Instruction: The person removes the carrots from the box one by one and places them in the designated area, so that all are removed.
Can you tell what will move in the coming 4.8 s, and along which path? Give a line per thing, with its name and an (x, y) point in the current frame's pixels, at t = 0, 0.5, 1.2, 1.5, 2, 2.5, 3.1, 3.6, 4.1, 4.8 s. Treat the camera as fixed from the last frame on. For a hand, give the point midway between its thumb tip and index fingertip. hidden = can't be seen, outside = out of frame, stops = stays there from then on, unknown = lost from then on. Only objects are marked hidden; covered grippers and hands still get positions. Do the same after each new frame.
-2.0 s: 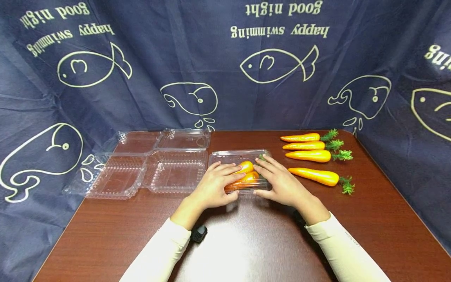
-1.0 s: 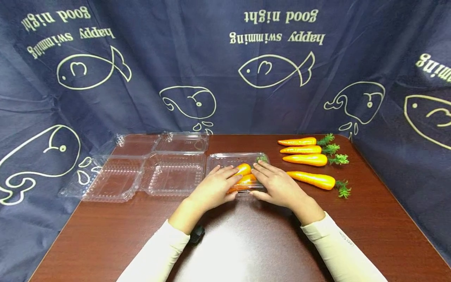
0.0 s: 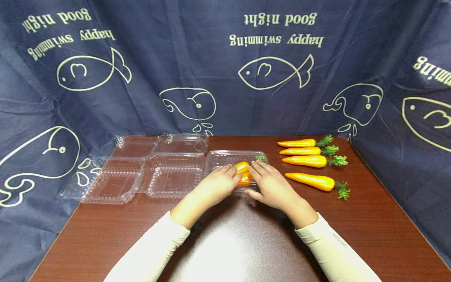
right hand: (252, 180) (251, 180) (255, 179) (258, 178) (263, 180) (265, 178) (270, 176) (271, 174) (274, 177) (271, 182)

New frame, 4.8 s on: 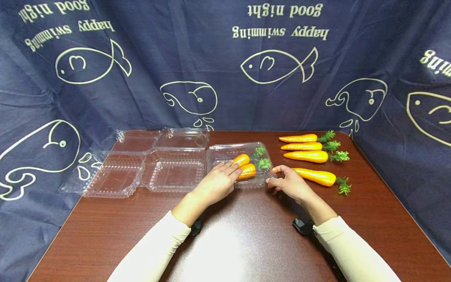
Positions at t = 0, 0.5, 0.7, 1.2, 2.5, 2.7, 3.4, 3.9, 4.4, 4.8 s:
left hand: (242, 177) (241, 176) (241, 176) (241, 176) (240, 176) (240, 176) (238, 175) (232, 170) (228, 173) (226, 173)
right hand: (273, 178) (274, 180) (274, 180) (273, 180) (275, 180) (275, 177) (265, 171) (267, 167) (272, 169) (273, 171)

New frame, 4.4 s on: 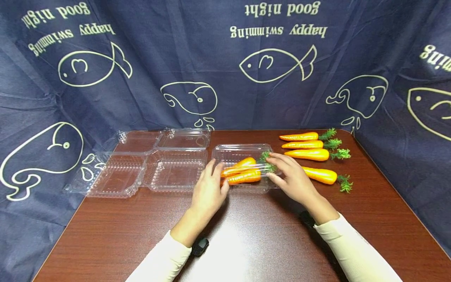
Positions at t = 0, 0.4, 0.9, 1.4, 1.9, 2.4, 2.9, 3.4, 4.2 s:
orange toy carrot with green leaves: (242, 165) (243, 165) (243, 165) (244, 166) (243, 165) (243, 168) (241, 175) stops
left hand: (228, 172) (226, 172) (224, 175) (224, 175) (223, 174) (220, 172) (225, 183) stops
right hand: (271, 168) (273, 169) (274, 171) (274, 170) (274, 168) (277, 163) (279, 148) (277, 133) (273, 131)

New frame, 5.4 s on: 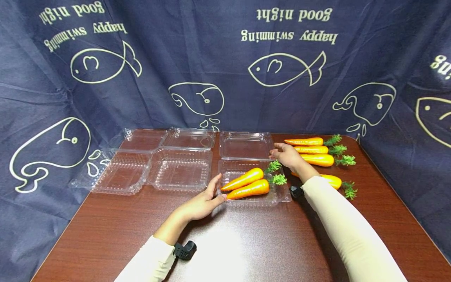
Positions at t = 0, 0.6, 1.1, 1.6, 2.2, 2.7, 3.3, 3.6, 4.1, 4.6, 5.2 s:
orange toy carrot with green leaves: (247, 178) (247, 178) (247, 178) (247, 178) (247, 178) (243, 181) (244, 181) (244, 180) (244, 178) (249, 173) (264, 172)
right hand: (277, 148) (277, 146) (265, 146) (250, 163) (244, 175) (244, 181) (245, 184) (245, 184) (246, 181) (251, 176) (267, 173)

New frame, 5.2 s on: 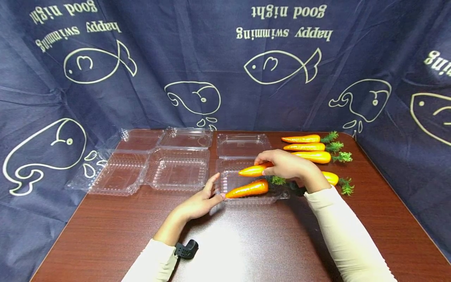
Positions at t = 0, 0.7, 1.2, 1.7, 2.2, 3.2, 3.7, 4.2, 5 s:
orange toy carrot with green leaves: (261, 170) (289, 172) (303, 176) (314, 181) (313, 179) (311, 173) (309, 171) (319, 172) (319, 172)
orange toy carrot with green leaves: (328, 177) (328, 177) (328, 177) (328, 177) (308, 167) (309, 163) (317, 164) stops
right hand: (264, 171) (292, 176) (306, 178) (318, 182) (316, 180) (316, 176) (317, 174) (310, 170) (289, 166)

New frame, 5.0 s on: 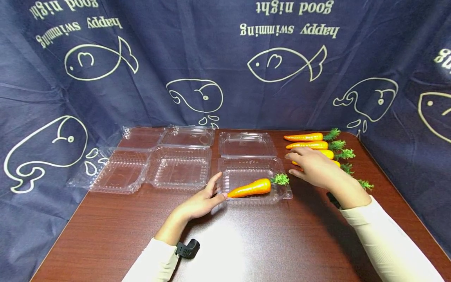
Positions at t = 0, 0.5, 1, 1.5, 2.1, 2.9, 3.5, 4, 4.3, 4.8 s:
orange toy carrot with green leaves: (254, 188) (254, 188) (254, 188) (250, 189) (250, 190) (250, 183) (258, 171) (277, 170) (287, 172) (304, 176)
right hand: (292, 166) (277, 173) (261, 183) (252, 189) (252, 192) (255, 186) (265, 174) (282, 174) (292, 176) (309, 179)

